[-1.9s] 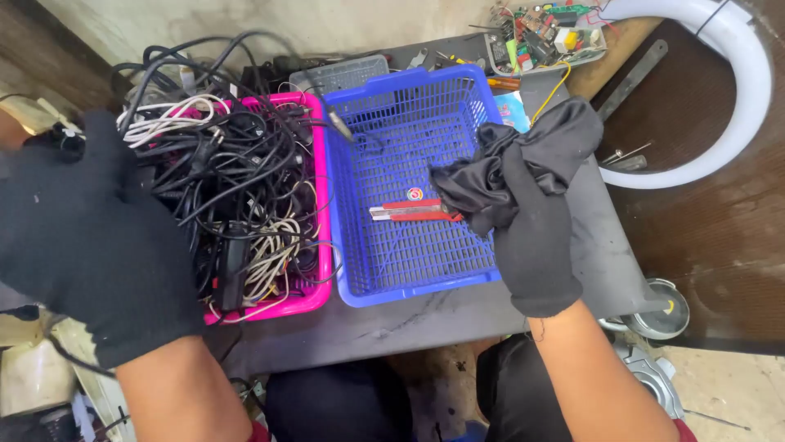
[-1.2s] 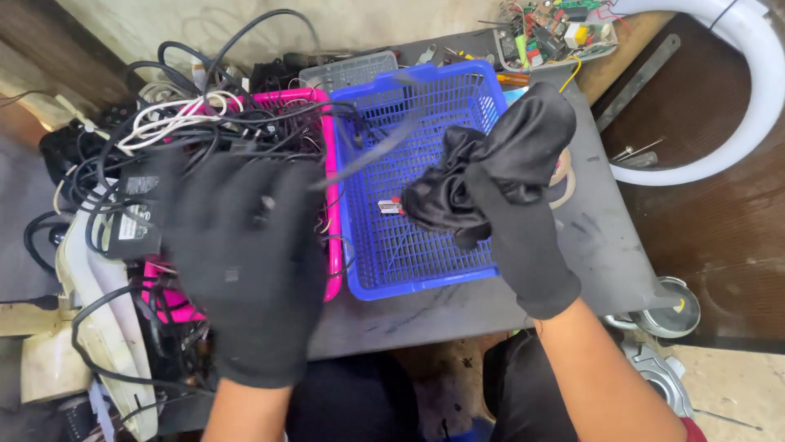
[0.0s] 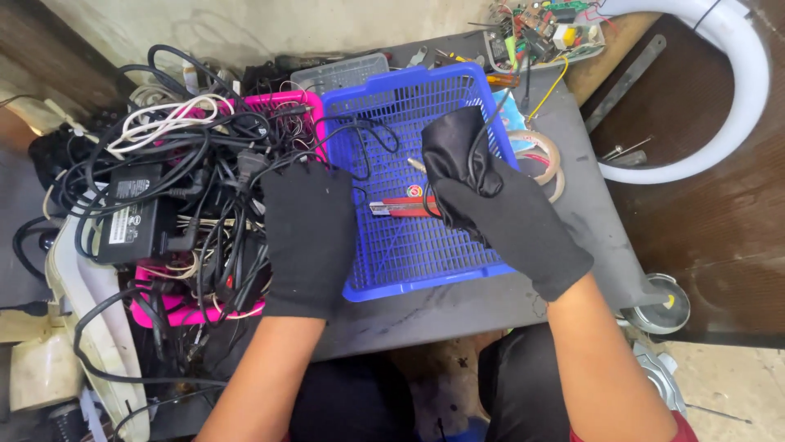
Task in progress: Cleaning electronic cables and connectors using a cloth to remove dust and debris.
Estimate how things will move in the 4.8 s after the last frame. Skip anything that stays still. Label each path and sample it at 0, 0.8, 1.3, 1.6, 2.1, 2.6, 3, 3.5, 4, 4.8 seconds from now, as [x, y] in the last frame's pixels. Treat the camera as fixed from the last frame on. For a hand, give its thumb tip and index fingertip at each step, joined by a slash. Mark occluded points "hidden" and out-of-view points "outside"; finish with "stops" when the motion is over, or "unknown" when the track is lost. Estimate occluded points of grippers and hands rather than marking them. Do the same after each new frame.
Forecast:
black satin cloth: [459, 162] [455, 167] [457, 169] [449, 171] [445, 174] [445, 176] [445, 175] [444, 175] [447, 176] [455, 167]
thin black wire: [356, 133] [300, 74] [294, 70] [321, 78] [308, 66] [263, 71] [275, 80] [292, 92] [276, 107] hidden
left hand: [338, 191]/[338, 166] [259, 169]/[207, 115] [263, 129]/[229, 116] [275, 107]/[277, 51] [315, 114]/[316, 110] [317, 141]/[299, 133] [265, 144]/[294, 108] [338, 153]/[327, 157] [296, 151]/[301, 149] [402, 142]/[401, 143]
right hand: [436, 183]/[454, 168] [443, 192]/[456, 208] [444, 193]/[455, 209] [440, 198]/[462, 216] [437, 200]/[449, 210] [437, 202]/[439, 207] [434, 198]/[440, 184] [435, 202]/[442, 183] [436, 202]/[444, 187] [447, 185]/[447, 175]

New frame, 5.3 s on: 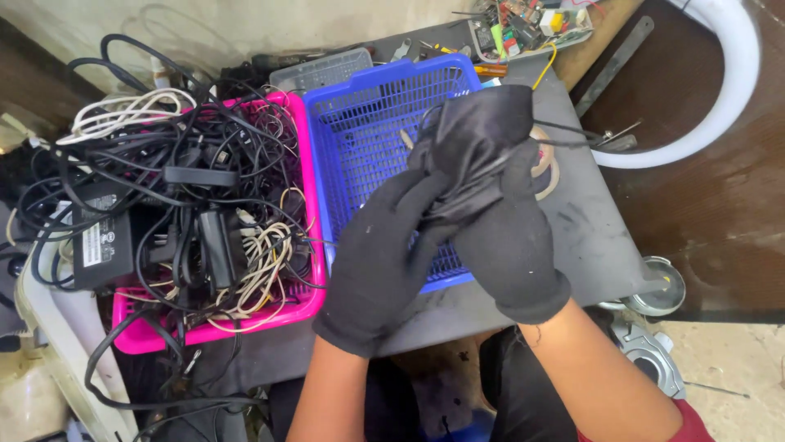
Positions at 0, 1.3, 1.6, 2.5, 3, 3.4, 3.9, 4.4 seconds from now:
black satin cloth: [472, 150] [556, 130] [542, 126] [526, 150] [449, 185] [415, 193] [426, 191] [439, 187]
black cable with metal connectors: [540, 129] [411, 94] [418, 101] [420, 175] [424, 191] [424, 175] [406, 179] [357, 165]
left hand: [454, 230]/[450, 178] [337, 207]/[347, 169] [353, 206]/[359, 168] [374, 198]/[367, 185] [405, 225]/[412, 176] [403, 212]/[399, 199] [421, 215]/[422, 186] [419, 225]/[420, 206]
right hand: [490, 174]/[470, 143] [535, 139]/[515, 122] [496, 142]/[480, 136] [567, 107]/[572, 111] [459, 157]/[450, 147] [424, 195]/[435, 183] [420, 213]/[424, 214] [488, 171]/[472, 162]

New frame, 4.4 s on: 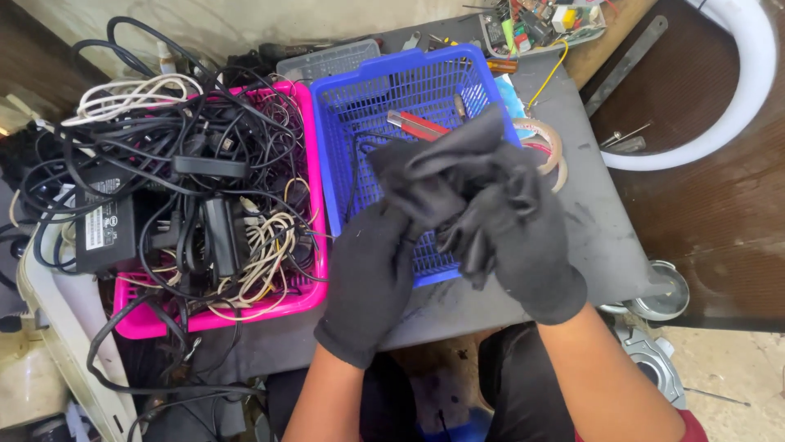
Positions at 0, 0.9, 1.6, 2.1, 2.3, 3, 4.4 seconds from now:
black satin cloth: [448, 184] [517, 157] [452, 217] [468, 189] [460, 182] [454, 222] [469, 194]
black cable with metal connectors: [365, 160] [387, 163] [384, 163] [382, 166] [381, 171] [403, 181] [415, 191]
left hand: [426, 222]/[427, 203] [426, 216]/[433, 197] [427, 222]/[434, 205] [399, 205]/[405, 180] [415, 213]/[421, 190] [412, 216]/[420, 201] [419, 226]/[416, 233]
right hand: [498, 169]/[483, 160] [520, 141]/[505, 164] [448, 196]/[427, 183] [481, 174]/[472, 160] [464, 179]/[451, 162] [507, 163]/[438, 212] [449, 197]/[443, 173]

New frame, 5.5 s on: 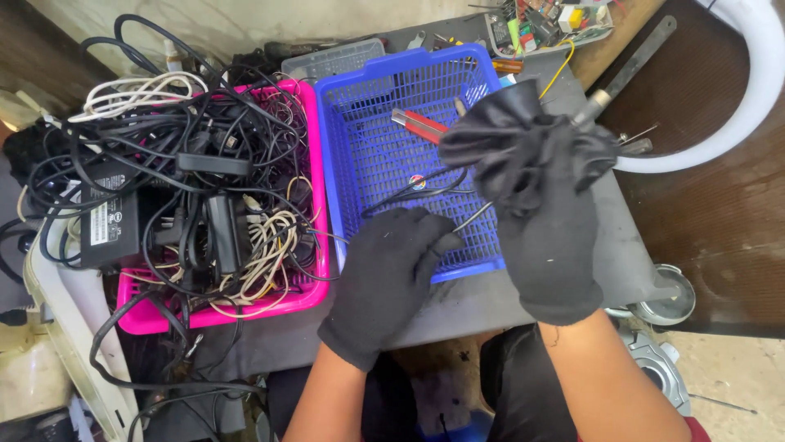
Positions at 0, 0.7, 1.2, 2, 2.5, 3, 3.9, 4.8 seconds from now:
black satin cloth: [525, 147] [507, 168] [529, 149] [463, 173] [503, 161] [462, 170] [602, 117] [466, 202]
black cable with metal connectors: [466, 219] [445, 212] [453, 209] [429, 186] [452, 219] [441, 172] [449, 153] [462, 176]
left hand: [453, 242]/[452, 230] [440, 224]/[435, 224] [447, 227]/[427, 245] [436, 230]/[426, 246] [451, 236]/[447, 234] [433, 238]/[426, 244] [401, 209]/[430, 223] [431, 222]/[425, 240]
right hand: [499, 185]/[547, 131] [505, 187]/[562, 154] [524, 155]/[538, 127] [441, 195]/[455, 163] [496, 172]/[501, 152] [452, 187]/[471, 149] [575, 151]/[585, 133] [451, 177]/[489, 113]

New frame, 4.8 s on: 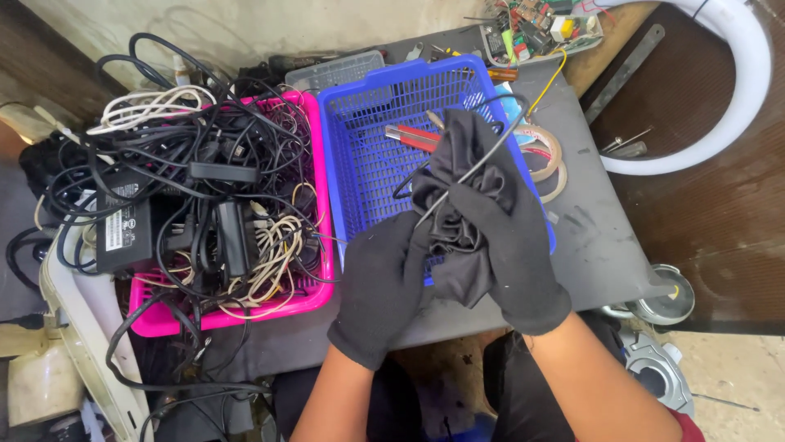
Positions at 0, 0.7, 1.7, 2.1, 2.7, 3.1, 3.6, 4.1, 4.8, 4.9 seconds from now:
black satin cloth: [464, 206] [580, 201] [528, 212] [451, 237] [470, 231] [595, 193] [455, 228] [641, 198] [465, 224] [444, 232]
black cable with metal connectors: [460, 182] [471, 229] [460, 221] [512, 175] [517, 166] [503, 200] [583, 166] [519, 213] [599, 125] [583, 114]
left hand: [431, 226]/[426, 244] [459, 240]/[440, 248] [445, 237]/[442, 242] [430, 242]/[430, 238] [443, 244]/[440, 243] [440, 223]/[430, 233] [421, 239]/[424, 239] [445, 232]/[438, 231] [425, 233]/[422, 194] [428, 239]/[419, 198]
right hand: [449, 183]/[485, 123] [559, 139]/[516, 148] [551, 161]/[531, 138] [445, 197]/[432, 177] [484, 181]/[452, 161] [568, 161]/[535, 145] [474, 177]/[447, 171] [580, 138]/[547, 131] [457, 188]/[455, 174] [435, 198]/[435, 171]

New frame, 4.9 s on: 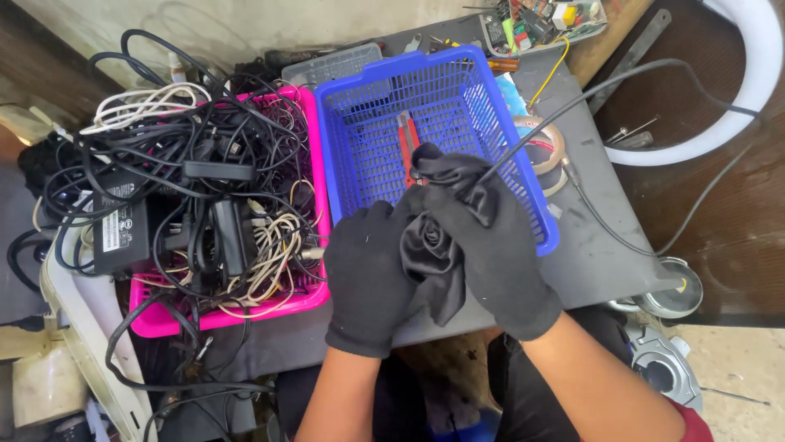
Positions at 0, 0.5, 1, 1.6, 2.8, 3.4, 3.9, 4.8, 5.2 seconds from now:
black satin cloth: [442, 227] [582, 191] [534, 197] [538, 190] [557, 189] [510, 203] [491, 216] [473, 223] [445, 255]
black cable with metal connectors: [583, 101] [496, 187] [473, 200] [478, 187] [490, 201] [570, 123] [577, 114] [549, 104] [544, 102]
left hand: [427, 234]/[416, 193] [426, 211]/[415, 209] [421, 216]/[425, 207] [441, 219]/[433, 208] [435, 217]/[429, 205] [439, 228]/[433, 209] [433, 227]/[431, 206] [432, 239]/[416, 218] [402, 206]/[399, 178]
right hand: [432, 192]/[432, 165] [578, 127]/[555, 120] [561, 137]/[528, 134] [548, 139]/[512, 164] [530, 144]/[499, 154] [486, 171]/[461, 165] [456, 186]/[431, 168] [479, 173]/[464, 215] [430, 226]/[432, 223]

